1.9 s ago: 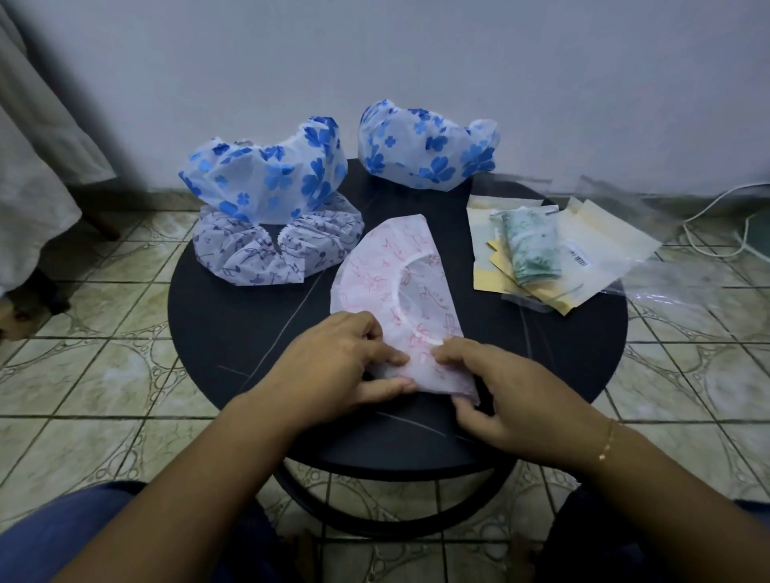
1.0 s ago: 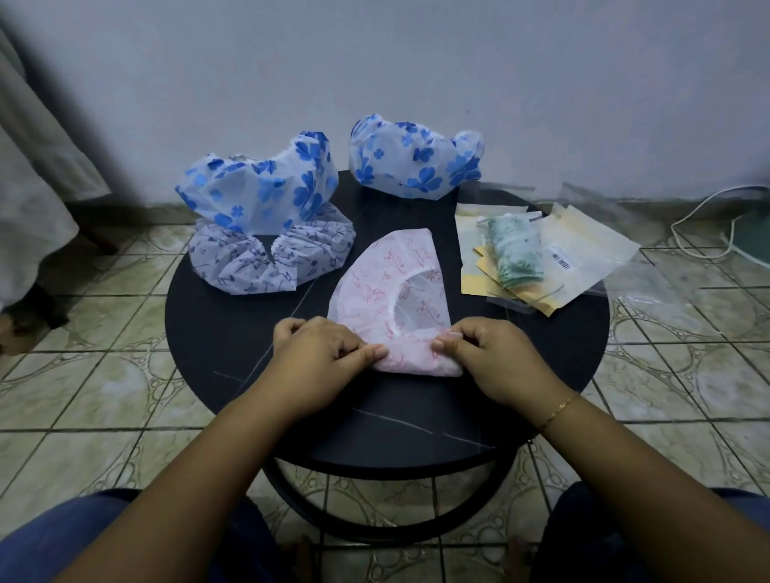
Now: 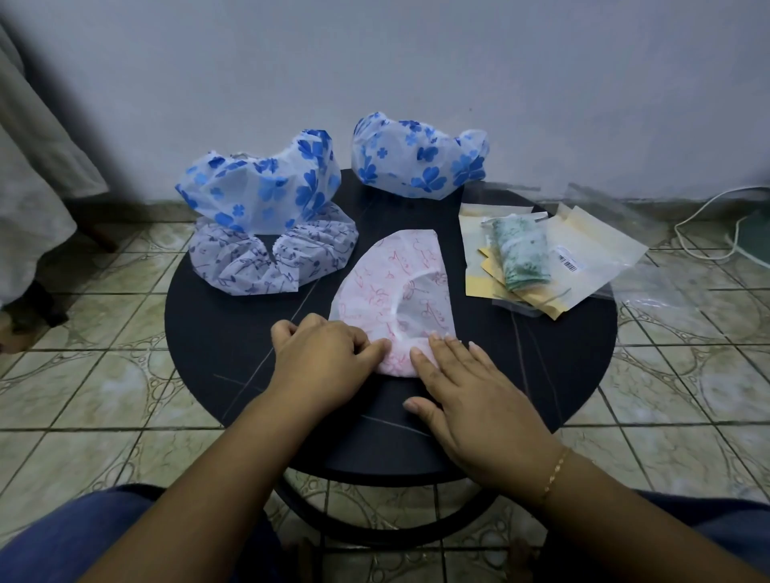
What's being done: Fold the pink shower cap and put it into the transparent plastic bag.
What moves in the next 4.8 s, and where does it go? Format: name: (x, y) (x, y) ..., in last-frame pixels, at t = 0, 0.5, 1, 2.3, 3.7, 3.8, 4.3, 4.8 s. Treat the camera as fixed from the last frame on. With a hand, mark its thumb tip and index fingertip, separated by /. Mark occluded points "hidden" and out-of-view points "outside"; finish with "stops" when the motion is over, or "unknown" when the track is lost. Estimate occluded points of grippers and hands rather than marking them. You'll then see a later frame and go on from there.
pink shower cap: (397, 305) (397, 308) (398, 305) (388, 319) (378, 328) stops
left hand: (390, 330)/(363, 362) (385, 348)/(356, 354) (409, 376)/(406, 363) (379, 332)/(363, 356) (370, 352)/(366, 344) (368, 353)/(361, 355) (364, 346)/(360, 353) (351, 331)/(337, 338)
right hand: (411, 378)/(423, 366) (425, 398)/(400, 342) (436, 382)/(408, 335) (434, 332)/(428, 316) (412, 378)/(393, 365) (414, 376)/(394, 363) (406, 347)/(390, 346) (413, 327)/(407, 328)

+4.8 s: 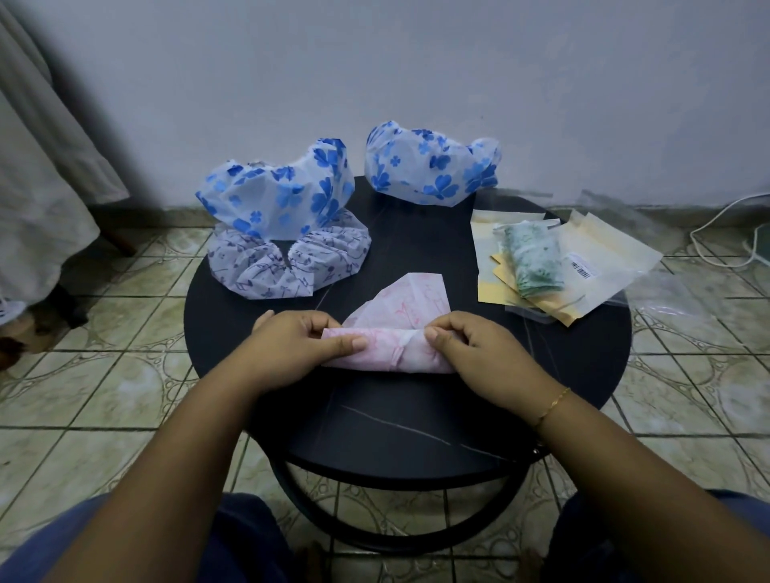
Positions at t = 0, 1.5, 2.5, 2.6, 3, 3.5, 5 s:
pink shower cap: (391, 337) (397, 337) (400, 337) (399, 337) (391, 347) (408, 340) (381, 330)
left hand: (366, 335)/(352, 342) (356, 344)/(393, 324) (387, 375)/(383, 356) (381, 358)/(385, 349) (372, 313)/(348, 350) (421, 349)/(406, 336) (420, 360)/(409, 324)
right hand: (427, 332)/(421, 333) (423, 373)/(394, 332) (431, 345)/(421, 346) (437, 338)/(430, 330) (437, 327)/(434, 329) (441, 329)/(435, 327) (433, 320)/(436, 302)

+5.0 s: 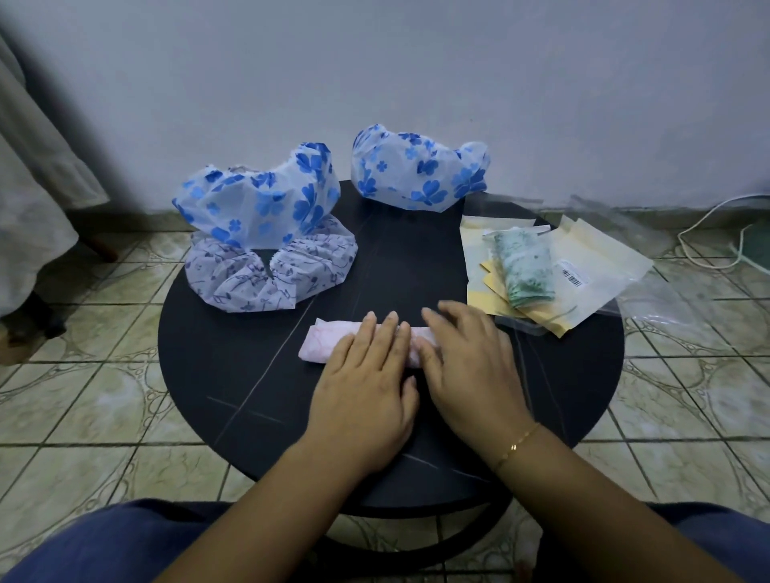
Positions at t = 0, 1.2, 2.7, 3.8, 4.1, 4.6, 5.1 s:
pink shower cap: (367, 344) (370, 347) (491, 369) (572, 284) (586, 279) (625, 303) (579, 348)
transparent plastic bag with white header: hidden hidden hidden hidden (616, 292) (614, 290) (552, 269)
green shower cap in clear bag: (525, 267) (525, 267) (525, 267) (433, 261) (431, 246) (424, 268) (424, 268)
left hand: (407, 376)/(396, 336) (399, 371)/(320, 303) (465, 341)/(456, 296) (453, 260)/(394, 232) (496, 256)/(467, 219) (547, 280)/(521, 293) (490, 287)/(473, 273)
right hand: (421, 334)/(424, 314) (401, 378)/(404, 343) (481, 361)/(466, 342) (564, 266)/(556, 271) (580, 263)/(568, 266) (617, 285)/(605, 285) (574, 331)/(558, 330)

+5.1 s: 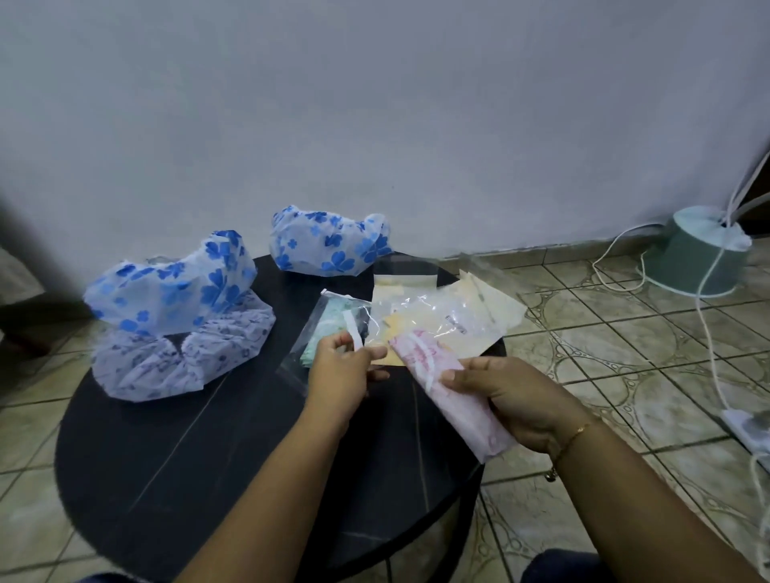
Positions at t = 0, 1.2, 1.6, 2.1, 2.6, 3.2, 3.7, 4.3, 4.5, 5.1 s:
pink shower cap: (450, 394) (389, 439) (405, 428) (407, 464) (379, 477) (372, 498) (376, 486) (358, 509) (353, 505) (340, 519)
transparent plastic bag with white header: (415, 327) (265, 423) (272, 435) (255, 427) (251, 424) (240, 432) (255, 421) (248, 430) stops
left hand: (377, 347)/(364, 335) (357, 449)/(344, 459) (351, 480)/(329, 460) (322, 486)/(313, 480) (314, 492)/(306, 473) (309, 498)/(308, 451) stops
right hand: (443, 379)/(433, 380) (376, 416)/(359, 430) (392, 408)/(370, 425) (386, 438)/(379, 469) (358, 459)/(354, 488) (341, 477)/(360, 499) (346, 470)/(357, 479) (317, 473)/(333, 495) (311, 479)/(327, 495) (312, 489)/(302, 518)

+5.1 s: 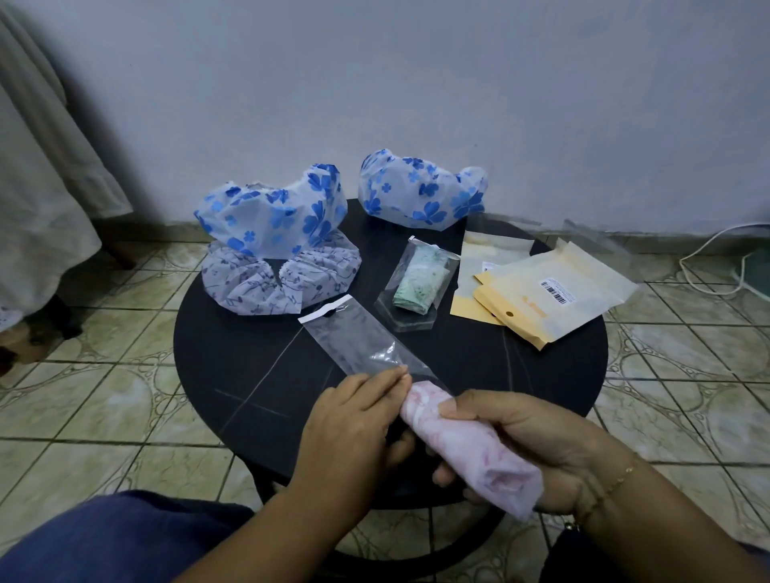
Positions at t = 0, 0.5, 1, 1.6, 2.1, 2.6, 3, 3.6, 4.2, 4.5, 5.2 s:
pink shower cap: (467, 447) (464, 444) (459, 431) (428, 413) (406, 388) (406, 381) (380, 349) (367, 336) (373, 349) (368, 346) (390, 303)
transparent plastic bag with white header: (367, 349) (367, 348) (364, 348) (366, 351) (362, 348) (369, 348) (377, 346) (372, 343) (376, 355) (370, 353) (392, 313)
left hand: (413, 429)/(407, 382) (413, 429)/(408, 381) (412, 425)/(407, 379) (413, 427)/(405, 376) (417, 425)/(407, 374) (415, 422)/(413, 373) (421, 429)/(423, 380) (416, 431)/(426, 395) (381, 379)/(394, 327) (382, 393)/(401, 346) (396, 342)/(352, 272)
right hand: (442, 413)/(425, 439) (427, 420)/(420, 430) (438, 398)/(433, 419) (425, 406)/(421, 402) (420, 413)/(405, 382) (430, 401)/(413, 356) (431, 409)/(427, 397) (420, 427)/(418, 413) (414, 378)/(393, 339) (407, 388)/(389, 355) (419, 341)/(419, 323)

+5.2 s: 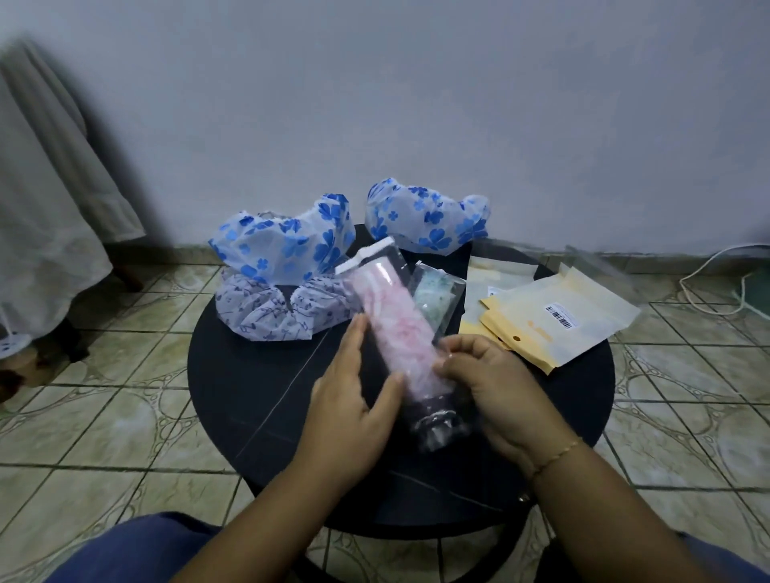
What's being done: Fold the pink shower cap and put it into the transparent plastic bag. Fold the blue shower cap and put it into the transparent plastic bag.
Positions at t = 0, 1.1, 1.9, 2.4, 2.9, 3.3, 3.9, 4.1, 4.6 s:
pink shower cap: (401, 329) (465, 296) stops
transparent plastic bag with white header: (403, 339) (466, 302) stops
blue floral shower cap: (285, 244) (285, 244) (285, 244) (285, 244) (276, 237) (285, 202) (319, 304) (339, 379) (353, 433)
left hand: (411, 370)/(367, 301) (483, 331)/(475, 307) (441, 339)/(430, 314) (256, 272)/(223, 259) (310, 310)/(271, 270) (304, 288)/(270, 257) (249, 297)/(251, 288) (221, 308)/(275, 327) (277, 354)/(302, 380)
right hand: (431, 368)/(432, 350) (518, 331)/(532, 312) (453, 322)/(453, 288) (329, 244)/(359, 237) (302, 249)/(314, 256) (319, 236)/(326, 208) (393, 337)/(386, 290) (444, 394)/(420, 354) (446, 406)/(435, 389)

